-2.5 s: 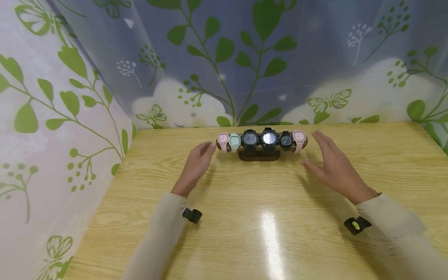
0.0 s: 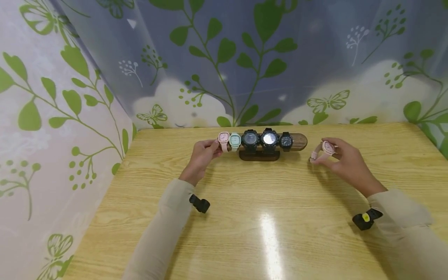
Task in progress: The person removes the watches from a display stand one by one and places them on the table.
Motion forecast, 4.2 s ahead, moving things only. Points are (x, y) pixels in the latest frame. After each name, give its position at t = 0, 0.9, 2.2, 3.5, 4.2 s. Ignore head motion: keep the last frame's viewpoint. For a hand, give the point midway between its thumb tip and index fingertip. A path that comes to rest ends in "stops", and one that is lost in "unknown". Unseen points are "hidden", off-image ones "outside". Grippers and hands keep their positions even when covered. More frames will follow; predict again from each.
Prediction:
pale pink square watch: (325, 150) (282, 174) (243, 175) (238, 175) (239, 175)
right hand: (313, 150) (276, 172) (240, 172) (240, 175) (275, 170)

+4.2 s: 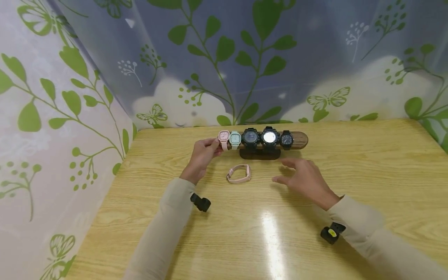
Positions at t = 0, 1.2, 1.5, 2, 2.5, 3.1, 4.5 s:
small black watch: (286, 139) (286, 139) (286, 139) (286, 140) (288, 140) (298, 140) (313, 155)
right hand: (275, 169) (293, 141) (287, 140) (280, 142) (282, 142) (292, 141) (304, 155)

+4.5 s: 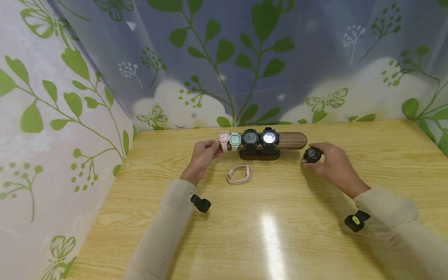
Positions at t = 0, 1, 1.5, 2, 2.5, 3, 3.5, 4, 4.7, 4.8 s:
small black watch: (312, 156) (281, 168) (269, 172) (264, 172) stops
right hand: (303, 155) (276, 167) (267, 170) (264, 171) (263, 172) (275, 167) (294, 158) (298, 144) (278, 139) (275, 139)

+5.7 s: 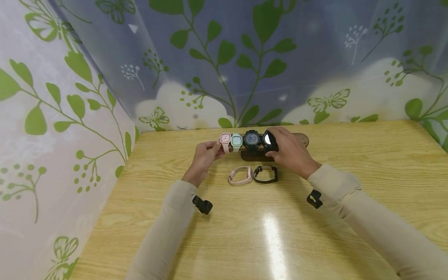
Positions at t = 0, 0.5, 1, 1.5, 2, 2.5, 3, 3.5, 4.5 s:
large black sports watch: (270, 141) (275, 140) (287, 140) (303, 140) (317, 143) (321, 153) (309, 164) (301, 168) (293, 172)
right hand: (265, 141) (272, 141) (282, 140) (296, 140) (308, 145) (312, 152) (302, 162) (297, 165) (291, 171)

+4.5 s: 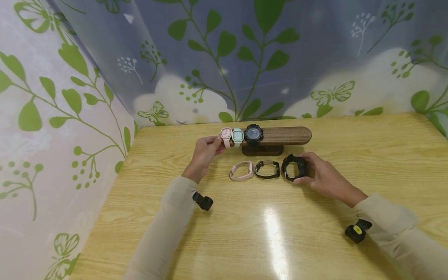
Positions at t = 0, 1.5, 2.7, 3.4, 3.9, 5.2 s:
pink square watch: (226, 135) (226, 135) (226, 134) (225, 134) (217, 135) (258, 167)
left hand: (222, 138) (222, 137) (228, 132) (229, 134) (221, 136) (260, 168)
right hand: (293, 166) (299, 129) stops

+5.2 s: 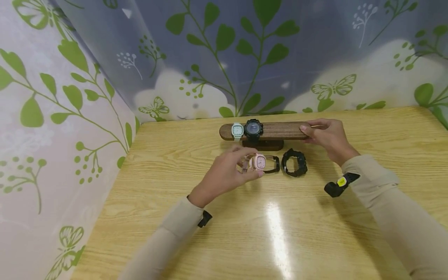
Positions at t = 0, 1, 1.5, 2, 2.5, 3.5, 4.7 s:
pink square watch: (258, 163) (303, 190) (307, 190) (308, 193) (307, 191) (299, 194) (299, 194)
left hand: (259, 163) (302, 189) (305, 193) (304, 194) (304, 191) (243, 138) (240, 131)

